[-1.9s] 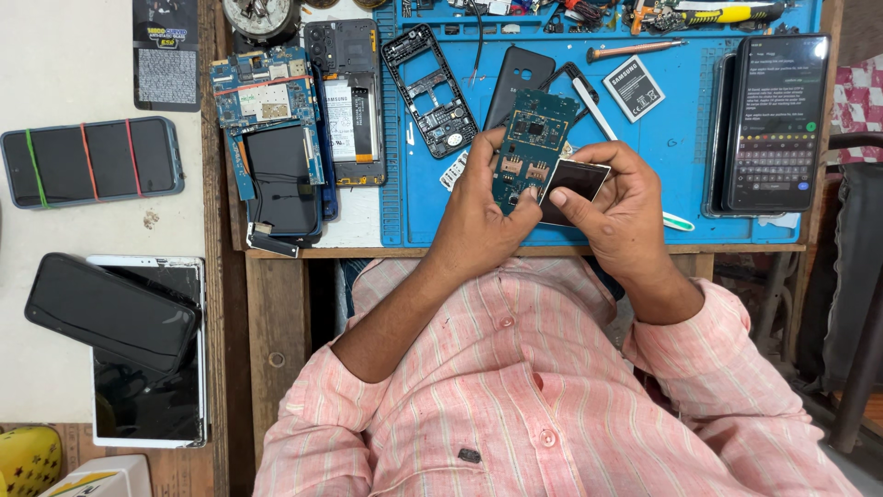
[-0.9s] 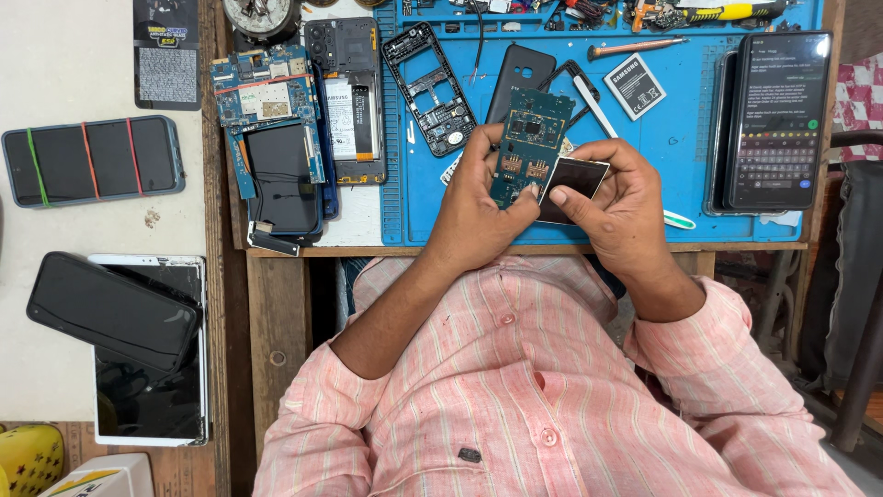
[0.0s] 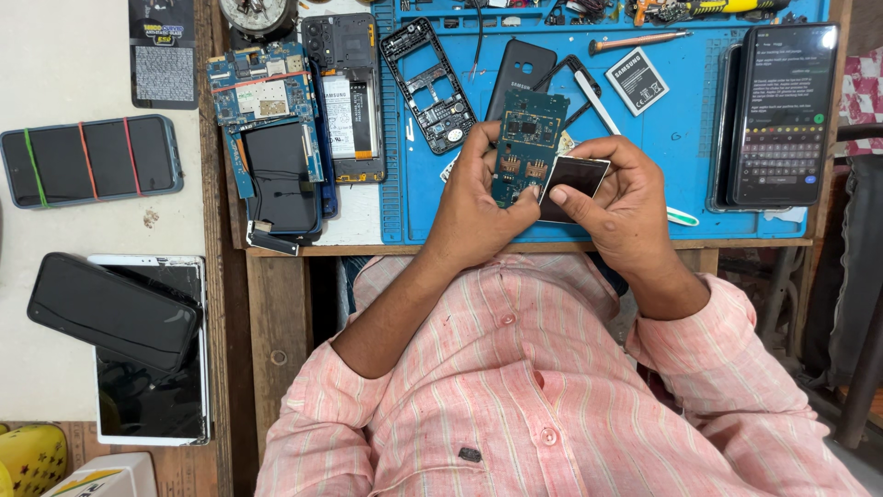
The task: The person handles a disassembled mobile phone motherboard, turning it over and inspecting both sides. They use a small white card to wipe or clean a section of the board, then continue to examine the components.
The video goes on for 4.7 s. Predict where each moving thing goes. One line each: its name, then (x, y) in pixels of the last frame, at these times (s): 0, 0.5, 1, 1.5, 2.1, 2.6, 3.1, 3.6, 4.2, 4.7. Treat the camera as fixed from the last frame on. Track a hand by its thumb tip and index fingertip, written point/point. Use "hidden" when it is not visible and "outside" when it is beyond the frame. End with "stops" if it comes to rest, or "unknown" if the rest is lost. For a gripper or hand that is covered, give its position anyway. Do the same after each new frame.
teal phone motherboard with attached display: (527, 150) (530, 148) (524, 153) (523, 151) (525, 148) (539, 156) (529, 146) (523, 141) (526, 142) (552, 135)
left hand: (537, 191)/(521, 134) (532, 190)/(523, 134) (534, 192)/(520, 142) (539, 193)/(530, 137) (536, 190)/(530, 134) (542, 195)/(536, 133) (535, 183)/(524, 129) (534, 177)/(516, 118) (536, 175)/(512, 111) (559, 188)/(538, 106)
right hand: (554, 191)/(570, 157) (554, 192)/(571, 158) (553, 192)/(568, 159) (555, 190)/(571, 157) (569, 182)/(580, 147) (586, 173)/(580, 137) (566, 224)/(574, 117) (573, 191)/(576, 132) (569, 216)/(575, 141) (580, 189)/(596, 147)

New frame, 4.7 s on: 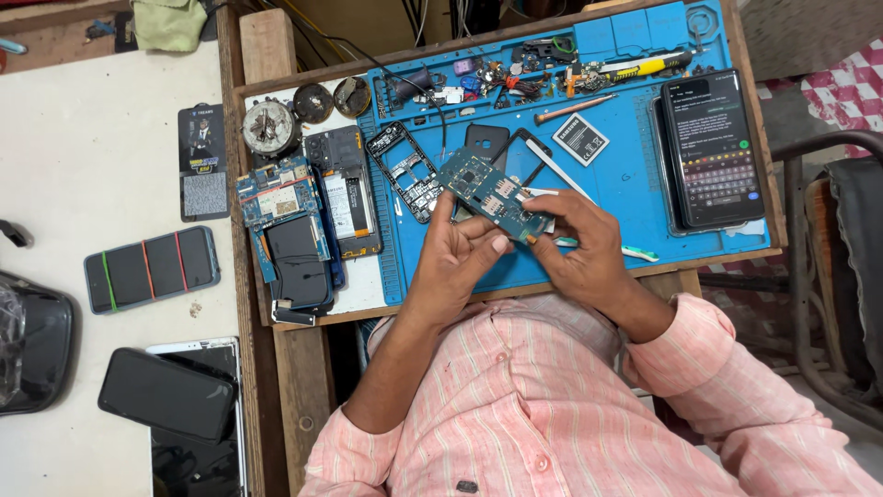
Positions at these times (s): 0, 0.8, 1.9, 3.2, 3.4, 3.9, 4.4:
teal phone motherboard with attached display: (494, 196) (532, 271) (517, 246) (488, 223) (489, 221) (483, 212) (493, 218)
small Samsung battery: (579, 139) (579, 139) (579, 139) (590, 195) (588, 195) (509, 232) (511, 248)
left hand: (503, 235)/(479, 176) (529, 270)/(547, 246) (490, 237)/(521, 225) (464, 226)/(500, 193) (465, 228)/(502, 192) (463, 224)/(492, 189) (463, 224)/(501, 200)
right hand: (532, 234)/(531, 199) (559, 226)/(534, 219) (562, 194)/(563, 173) (583, 200)/(587, 183) (583, 201)/(582, 183) (525, 253)/(517, 194) (527, 280)/(521, 206)

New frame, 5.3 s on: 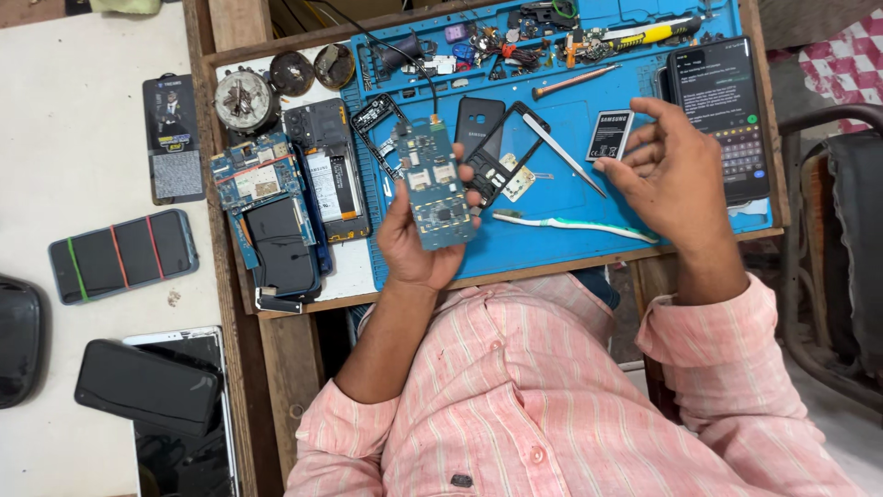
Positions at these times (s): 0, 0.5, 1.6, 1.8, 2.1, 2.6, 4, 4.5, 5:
teal phone motherboard with attached display: (435, 182) (445, 186) (447, 189) (466, 191) (481, 198) (491, 197) stops
small thin metal pin: (544, 175) hidden (563, 190) (571, 173) (541, 173) (520, 191) (508, 190) stops
left hand: (394, 180)/(453, 147) (405, 182)/(463, 153) (413, 180)/(468, 159) (433, 179)/(487, 166) (451, 183)/(502, 175) (495, 210)/(516, 183) stops
right hand: (599, 162)/(633, 103) (540, 181)/(538, 170) (570, 198)/(568, 188) (573, 181)/(572, 173) (554, 184)/(552, 172) (534, 196)/(533, 184) (525, 193)/(518, 188) stops

